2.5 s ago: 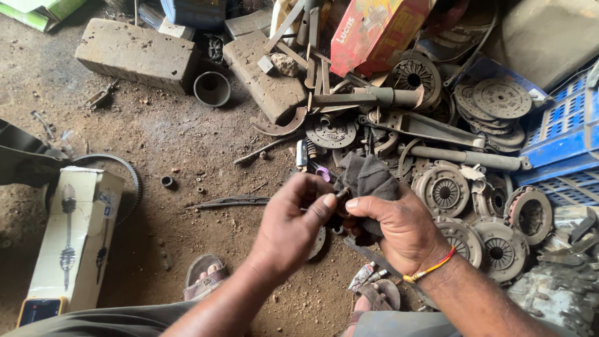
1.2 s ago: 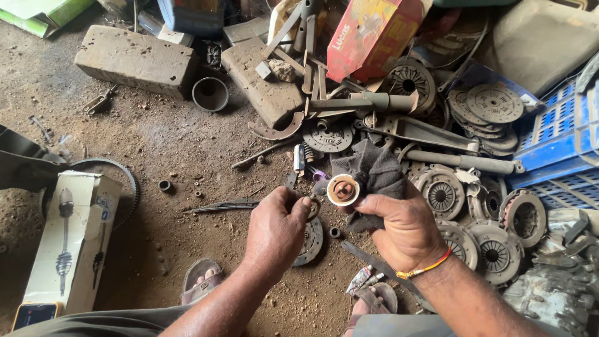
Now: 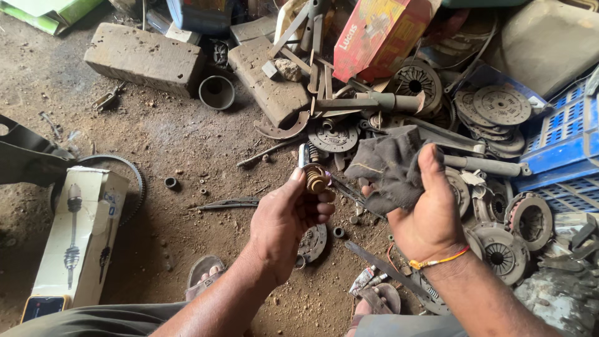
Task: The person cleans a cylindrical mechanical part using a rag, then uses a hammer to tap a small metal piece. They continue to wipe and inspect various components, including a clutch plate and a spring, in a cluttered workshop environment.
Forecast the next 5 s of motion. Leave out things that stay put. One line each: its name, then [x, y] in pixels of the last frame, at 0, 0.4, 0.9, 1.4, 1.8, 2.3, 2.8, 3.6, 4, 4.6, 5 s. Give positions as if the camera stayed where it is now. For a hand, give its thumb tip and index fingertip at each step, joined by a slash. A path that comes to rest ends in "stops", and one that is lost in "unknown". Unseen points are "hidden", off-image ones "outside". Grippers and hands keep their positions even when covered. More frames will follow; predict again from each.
brass thermostat valve with spring: [316, 179] [324, 190] [330, 199] [328, 194] [331, 193] [348, 180] [349, 183] [345, 185] [347, 186] [340, 183] [341, 188]
dark grey rag: [388, 169] [371, 176] [367, 170] [368, 187] [361, 212] [372, 203] [375, 200] [378, 198] [383, 198] [371, 196] [374, 190]
left hand: [295, 171]/[322, 190] [305, 185]/[323, 188] [314, 186]/[336, 192] [311, 186]/[338, 177] [313, 183]/[327, 168] [346, 199]/[340, 170] [347, 198]/[342, 169] [347, 202]/[338, 173] [348, 206]/[333, 179] [342, 197]/[339, 172] [344, 204]/[336, 175]
right hand: [437, 148]/[401, 144] [412, 164]/[365, 150] [362, 172]/[357, 176] [370, 182]/[357, 161] [349, 201]/[331, 175] [363, 188]/[355, 169] [363, 191]/[358, 174] [357, 201]/[356, 175] [357, 204]/[360, 179] [343, 206]/[356, 191] [369, 193]/[367, 169]

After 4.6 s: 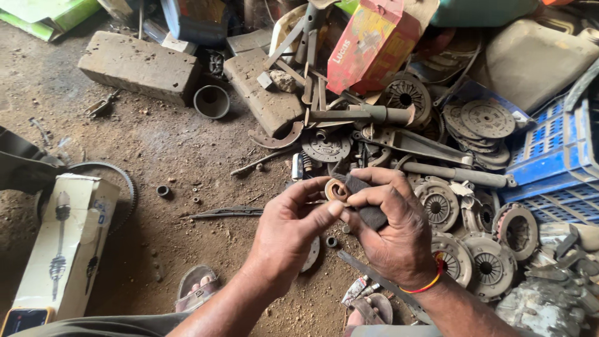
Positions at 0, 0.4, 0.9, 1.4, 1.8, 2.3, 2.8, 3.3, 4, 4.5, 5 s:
brass thermostat valve with spring: [337, 192] [337, 197] [336, 199] [327, 210] [336, 194] [329, 192] [328, 199] [302, 191] [312, 190] [307, 200] [318, 196]
dark grey rag: [367, 204] [370, 199] [369, 208] [359, 213] [370, 203] [369, 193] [372, 197] [328, 247] hidden hidden hidden
flat steel hacksaw blade: [380, 280] [380, 280] [380, 280] [380, 280] [380, 280] [380, 280] [380, 280] [357, 274] [346, 272] [342, 182] [365, 186]
left hand: [338, 206]/[335, 181] [341, 212]/[333, 184] [324, 204]/[334, 183] [319, 216]/[325, 199] [330, 210]/[328, 191] [333, 205]/[329, 188] [331, 211]/[327, 186] [302, 203]/[305, 179] [302, 196]/[313, 186] [304, 190]/[312, 188] [320, 208]/[320, 185]
right hand: [340, 214]/[353, 199] [364, 202]/[363, 178] [353, 208]/[352, 184] [339, 221]/[333, 193] [349, 209]/[354, 199] [361, 200]/[364, 177] [368, 193]/[375, 166] [326, 234]/[334, 222] [351, 276]/[354, 268] [343, 186]/[349, 183] [360, 187]/[355, 162]

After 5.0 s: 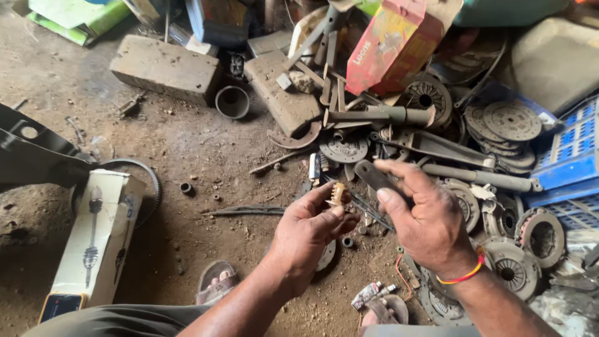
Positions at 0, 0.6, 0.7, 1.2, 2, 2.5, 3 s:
flat steel hacksaw blade: [388, 188] [368, 193] [366, 192] [361, 197] [355, 202] [375, 188] [371, 199]
right hand: [381, 188]/[377, 163] [360, 193]/[354, 170] [360, 196]/[352, 171] [355, 201]/[347, 176] [357, 206]/[345, 180] [385, 193]/[379, 182] [378, 201]/[373, 191]

